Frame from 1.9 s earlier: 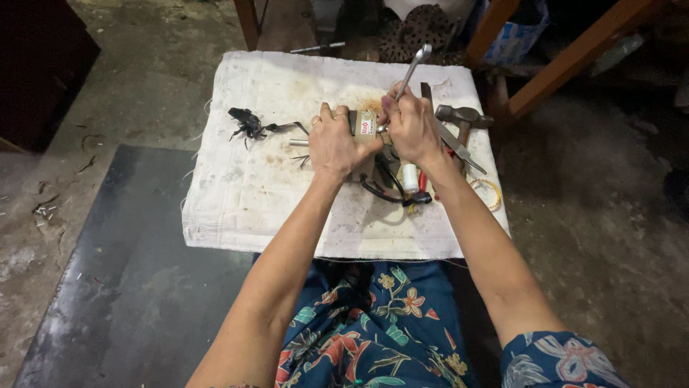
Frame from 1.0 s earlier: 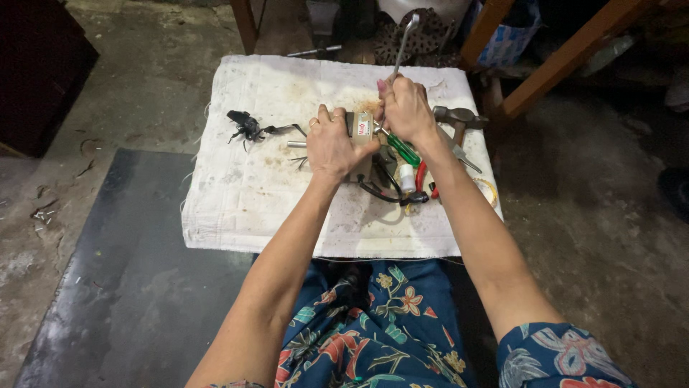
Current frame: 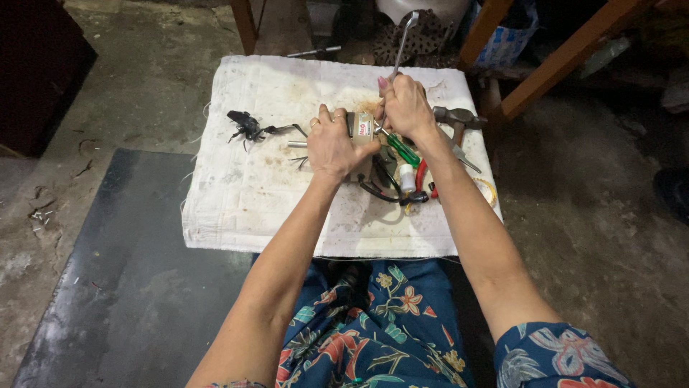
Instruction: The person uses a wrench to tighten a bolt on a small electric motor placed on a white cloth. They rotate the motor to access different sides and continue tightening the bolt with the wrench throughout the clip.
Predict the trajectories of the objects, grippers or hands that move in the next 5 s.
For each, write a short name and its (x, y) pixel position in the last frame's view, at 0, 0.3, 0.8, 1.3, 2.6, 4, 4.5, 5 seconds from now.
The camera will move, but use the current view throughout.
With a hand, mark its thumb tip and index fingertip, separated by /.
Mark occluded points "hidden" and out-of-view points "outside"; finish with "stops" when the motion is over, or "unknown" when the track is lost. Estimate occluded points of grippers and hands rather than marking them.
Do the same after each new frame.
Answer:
silver ring wrench: (394, 74) (395, 74) (399, 83) (417, 89) (390, 123) (424, 88) (414, 95) (412, 102)
left hand: (377, 145)/(337, 114) (377, 145)/(338, 114) (378, 145)/(337, 112) (378, 150)/(338, 111) (369, 150)/(324, 119) (377, 136)/(336, 110) stops
right hand: (382, 77)/(383, 104) (382, 77)/(382, 102) (382, 84)/(384, 105) (406, 97)/(399, 108) (369, 121)/(373, 124) (426, 73)/(422, 76) (413, 82)/(409, 88) (413, 89)/(408, 92)

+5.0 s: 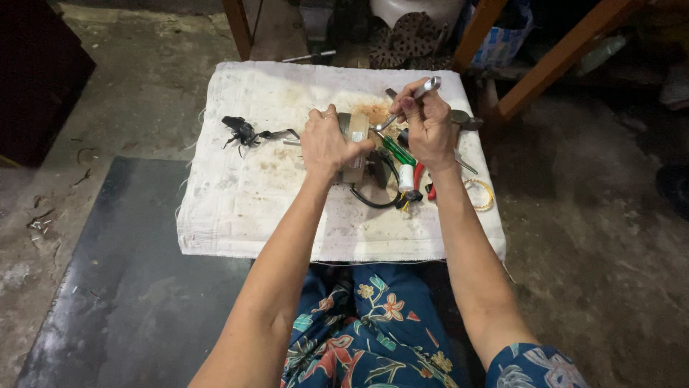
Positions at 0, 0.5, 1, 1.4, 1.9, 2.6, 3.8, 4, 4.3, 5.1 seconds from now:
silver ring wrench: (404, 108) (398, 108) (391, 92) (387, 85) (412, 92) (402, 112) (387, 97) (388, 97) (404, 105) (408, 110)
right hand: (404, 94)/(399, 98) (395, 98)/(391, 102) (393, 60)/(389, 77) (385, 53)/(382, 70) (419, 76)/(412, 84) (399, 104)/(396, 108) (388, 74)/(384, 86) (384, 79)/(382, 90) (396, 85)/(394, 92) (400, 101)/(400, 103)

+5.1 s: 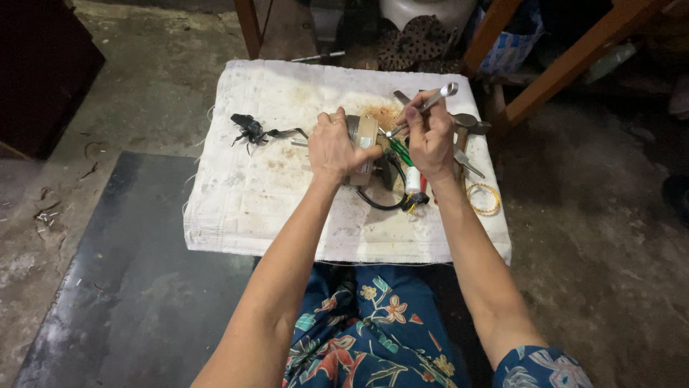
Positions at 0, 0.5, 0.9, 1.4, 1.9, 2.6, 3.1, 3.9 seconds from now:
silver ring wrench: (418, 112) (407, 130) (404, 97) (391, 99) (393, 99) (422, 97) (406, 109) (396, 129)
right hand: (410, 103)/(411, 105) (394, 126)/(397, 125) (397, 91)/(392, 98) (387, 81)/(386, 93) (390, 79)/(387, 94) (415, 87)/(415, 94) (396, 105)/(397, 107) (388, 128)/(388, 131)

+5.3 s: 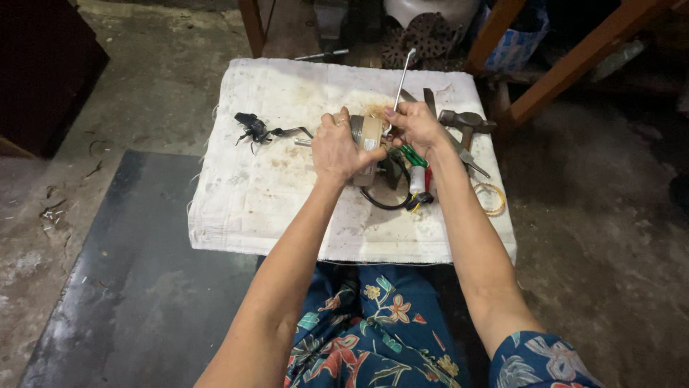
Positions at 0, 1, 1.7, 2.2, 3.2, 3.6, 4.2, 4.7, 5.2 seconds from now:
silver ring wrench: (399, 93) (424, 100) (423, 109) (414, 112) (403, 82) (394, 98) (433, 74) (439, 111) (419, 116)
right hand: (387, 108)/(383, 115) (398, 125)/(400, 121) (401, 126)/(398, 122) (388, 130)/(393, 125) (384, 114)/(385, 120) (382, 115)/(381, 124) (411, 107)/(412, 112) (403, 129)/(408, 128) (395, 131)/(398, 128)

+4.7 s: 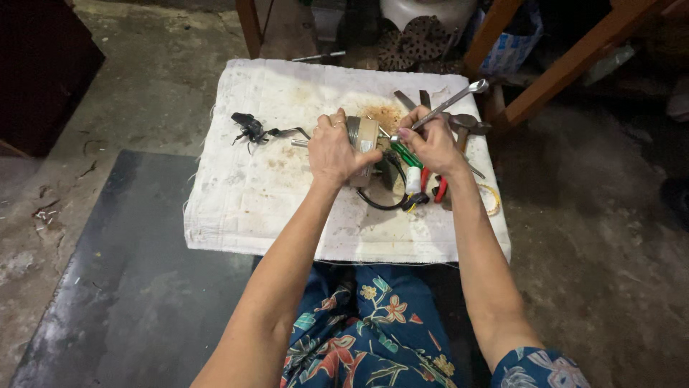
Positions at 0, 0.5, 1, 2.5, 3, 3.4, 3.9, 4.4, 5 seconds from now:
silver ring wrench: (436, 112) (416, 117) (404, 137) (400, 84) (417, 86) (435, 116) (418, 112) (402, 125) (394, 137)
right hand: (401, 130)/(405, 130) (392, 132)/(395, 129) (389, 141)/(390, 134) (382, 113)/(383, 124) (395, 112)/(393, 121) (403, 126)/(400, 125) (392, 129)/(393, 126) (383, 133)/(385, 128) (381, 137)/(382, 133)

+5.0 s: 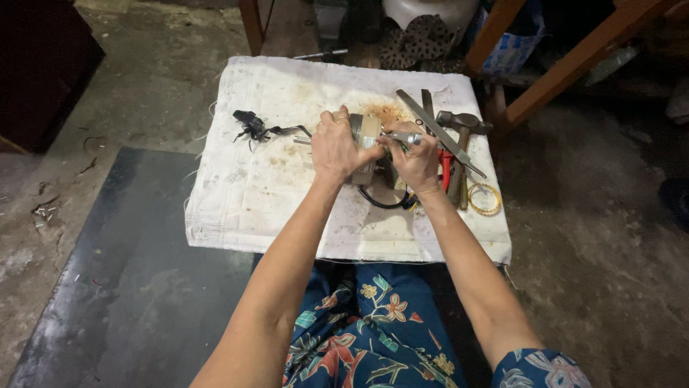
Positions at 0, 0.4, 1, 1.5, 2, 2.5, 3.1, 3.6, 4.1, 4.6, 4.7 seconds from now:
silver ring wrench: (396, 136) (402, 131) (409, 108) (407, 84) (404, 82) (401, 85) (399, 90) stops
right hand: (384, 136)/(384, 132) (382, 133)/(385, 128) (393, 117)/(388, 122) (393, 88)/(389, 118) (392, 84)/(391, 112) (390, 87)/(391, 109) (388, 93)/(391, 107) (387, 95)/(391, 108) stops

